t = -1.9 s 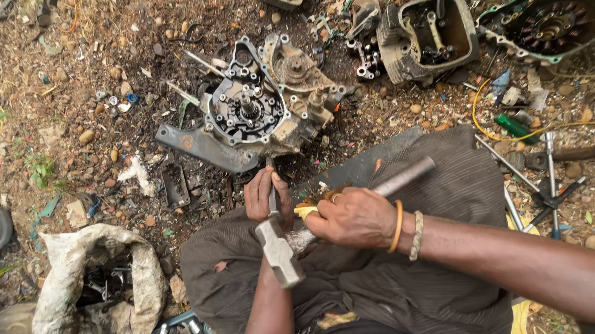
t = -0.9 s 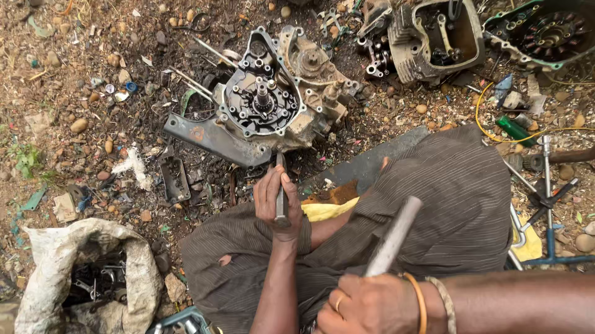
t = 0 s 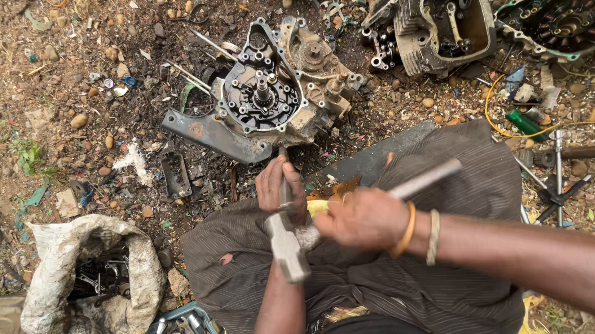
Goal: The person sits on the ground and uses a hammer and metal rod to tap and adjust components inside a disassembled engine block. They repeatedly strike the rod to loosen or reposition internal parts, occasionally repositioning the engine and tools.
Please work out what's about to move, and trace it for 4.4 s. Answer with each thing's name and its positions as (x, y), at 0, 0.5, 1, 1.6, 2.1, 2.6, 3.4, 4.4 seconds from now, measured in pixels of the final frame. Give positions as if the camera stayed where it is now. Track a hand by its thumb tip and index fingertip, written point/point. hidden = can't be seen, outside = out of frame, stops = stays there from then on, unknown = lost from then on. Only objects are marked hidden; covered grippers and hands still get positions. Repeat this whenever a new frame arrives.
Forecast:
steel hammer with metal handle: (353, 215) (355, 271) (351, 270) (360, 256) (366, 261) (387, 275) (360, 275) (372, 258)
left hand: (285, 164)/(283, 158) (280, 172)/(278, 165) (285, 167)/(281, 160) (290, 164)/(285, 158) (298, 170)/(289, 161) (291, 168)/(285, 159) stops
right hand: (320, 230)/(327, 222) (336, 295)/(339, 278) (333, 293)/(324, 274) (345, 269)/(341, 257) (358, 279)/(352, 265) (362, 315)/(354, 300) (343, 298)/(338, 285) (314, 319)/(327, 299)

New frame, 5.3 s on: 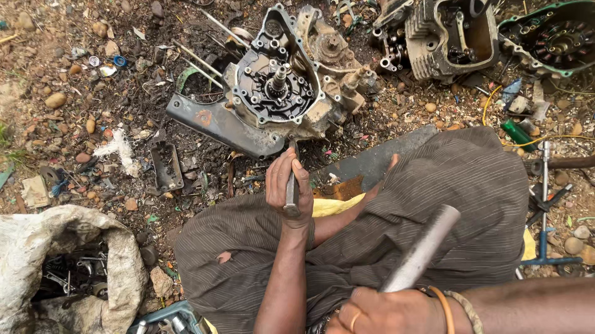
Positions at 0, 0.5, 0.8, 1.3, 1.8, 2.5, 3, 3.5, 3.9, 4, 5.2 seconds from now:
steel hammer with metal handle: (402, 278) (397, 270) (377, 252) (404, 229) (440, 233) (418, 252) (436, 263) (448, 258) (440, 251) (440, 248) (443, 247)
steel chisel rod: (292, 179) (290, 180) (297, 178) (321, 182) (331, 165) (338, 168) (327, 174) (323, 177) (324, 177) (324, 176) (334, 181)
left hand: (295, 162)/(292, 154) (294, 164)/(290, 156) (302, 163)/(297, 155) (325, 162)/(323, 150) (359, 161)/(338, 162) (360, 163)/(339, 164) (343, 163)/(328, 161) (342, 170)/(329, 168) (343, 169)/(329, 169) (338, 171)/(337, 163) (350, 178)/(349, 173)
right hand: (341, 326)/(351, 316) (347, 316)/(350, 311) (352, 268)/(345, 248) (390, 243)/(393, 218) (454, 228)/(425, 222) (425, 255)/(405, 241) (426, 286)/(414, 239) (438, 277)/(433, 239) (429, 272)/(420, 235) (428, 268)/(418, 233) (429, 278)/(419, 248)

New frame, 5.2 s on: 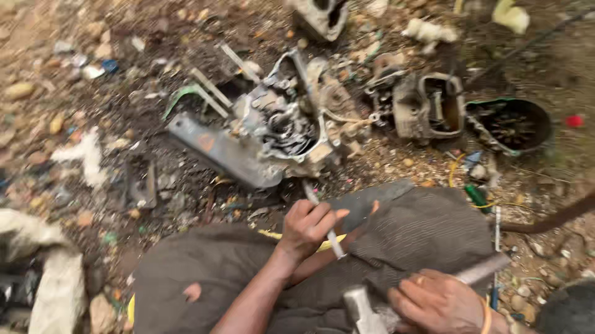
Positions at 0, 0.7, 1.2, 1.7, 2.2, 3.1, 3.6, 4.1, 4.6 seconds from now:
steel hammer with metal handle: (418, 297) (472, 199) (450, 189) (442, 183) (443, 191) (440, 193) (452, 196) (493, 206) (445, 205)
steel chisel rod: (323, 221) (317, 220) (316, 215) (308, 218) (320, 224) (363, 207) (366, 177) (364, 172) (363, 171)
left hand: (338, 220)/(338, 215) (313, 226)/(316, 208) (320, 225)/(315, 207) (315, 229)/(311, 217) (328, 231)/(324, 221) (378, 210)/(386, 204) (383, 174)/(389, 170) (383, 163)/(384, 162) (381, 165)/(383, 161)
right hand: (404, 327)/(396, 296) (435, 187)/(443, 179) (416, 187)/(416, 170) (436, 188)/(440, 175) (454, 190)/(465, 185) (465, 209)/(465, 194) (433, 188)/(435, 196) (501, 211)/(481, 198) (459, 197)/(436, 194)

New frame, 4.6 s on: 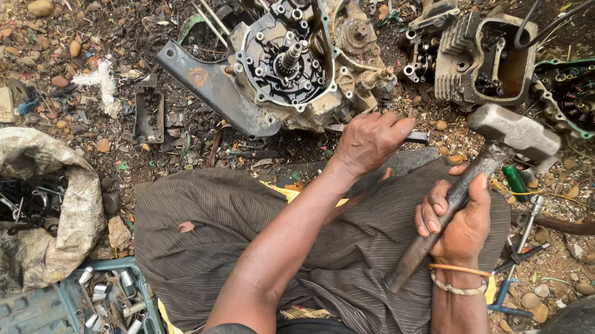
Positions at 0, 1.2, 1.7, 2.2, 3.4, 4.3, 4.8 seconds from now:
steel hammer with metal handle: (467, 186) (449, 175) (446, 171) (537, 224) (466, 182) (460, 202) (453, 195)
steel chisel rod: (378, 133) (381, 120) (379, 116) (380, 116) (376, 126) (388, 148) (375, 135)
left hand: (401, 128)/(404, 124) (400, 105)/(400, 109) (400, 102)/(399, 108) (403, 100)/(399, 106) (400, 113)/(399, 116) (414, 146)/(413, 142) (398, 131)/(398, 128)
right hand: (486, 178)/(459, 171) (460, 161)/(442, 157) (455, 157)/(437, 155) outside/(565, 182) (456, 169)/(456, 170) (449, 185)/(458, 187) (435, 185)/(444, 184)

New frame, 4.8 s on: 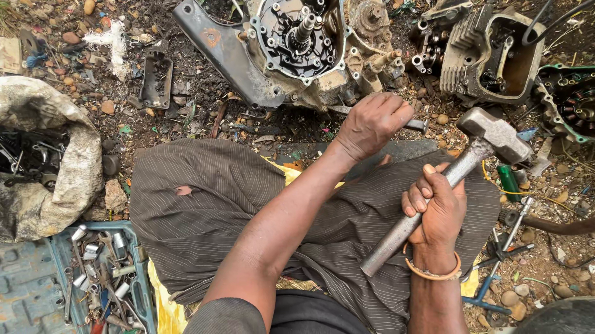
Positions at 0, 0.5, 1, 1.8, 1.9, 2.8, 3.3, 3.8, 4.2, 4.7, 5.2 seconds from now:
steel hammer with metal handle: (446, 181) (481, 223) (449, 190) (531, 214) (474, 183) (480, 182) (469, 175) (473, 175) (528, 205) (491, 167) (492, 158)
steel chisel rod: (377, 117) (381, 113) (384, 124) (382, 113) (381, 112) (379, 112) (374, 113) (378, 112) (382, 104) (391, 102) (383, 97)
left hand: (400, 115)/(401, 111) (404, 101)/(401, 103) (410, 123)/(409, 118) (407, 100)/(404, 102) (407, 102)/(403, 102) (407, 102)/(404, 101) (406, 103)/(397, 101) (407, 102)/(405, 98) (411, 91)/(406, 90) (416, 93)/(413, 90) (406, 87)/(407, 78)
right hand: (430, 170)/(439, 170) (474, 203)/(493, 205) (435, 174)/(448, 181) (559, 212)/(577, 218) (443, 194)/(459, 194) (464, 174)/(473, 177) (437, 171)/(448, 177) (454, 163)/(465, 168) (580, 197)/(587, 206) (484, 143)/(494, 152) (475, 144)/(484, 149)

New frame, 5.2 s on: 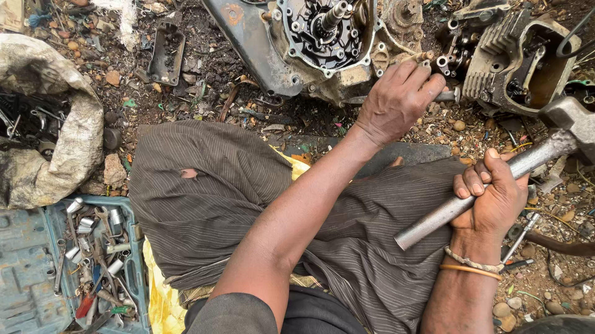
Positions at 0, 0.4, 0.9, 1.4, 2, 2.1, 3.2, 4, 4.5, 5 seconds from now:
steel hammer with metal handle: (509, 172) (543, 203) (516, 172) (505, 162) (507, 161) (507, 161) (558, 183) (552, 196) (471, 169) (459, 149)
steel chisel rod: (404, 97) (404, 105) (428, 116) (411, 106) (403, 97) (405, 93) (397, 91) (371, 92) (362, 165) (326, 171)
left hand: (430, 90)/(433, 79) (430, 89)/(441, 80) (464, 111)/(470, 97) (452, 104)/(436, 94) (443, 90)/(439, 81) (439, 86)/(446, 71) (429, 57)/(460, 27) (409, 66)/(430, 31) (376, 167)/(382, 153) (344, 181)/(349, 177)
right hand: (494, 156)/(502, 161) (573, 193)/(584, 199) (512, 145)/(518, 153) (499, 140)/(505, 148) (501, 140)/(508, 150) (501, 140)/(507, 152) (576, 134)/(570, 155) (552, 144)/(565, 148) (468, 140)/(472, 150) (460, 129)/(453, 126)

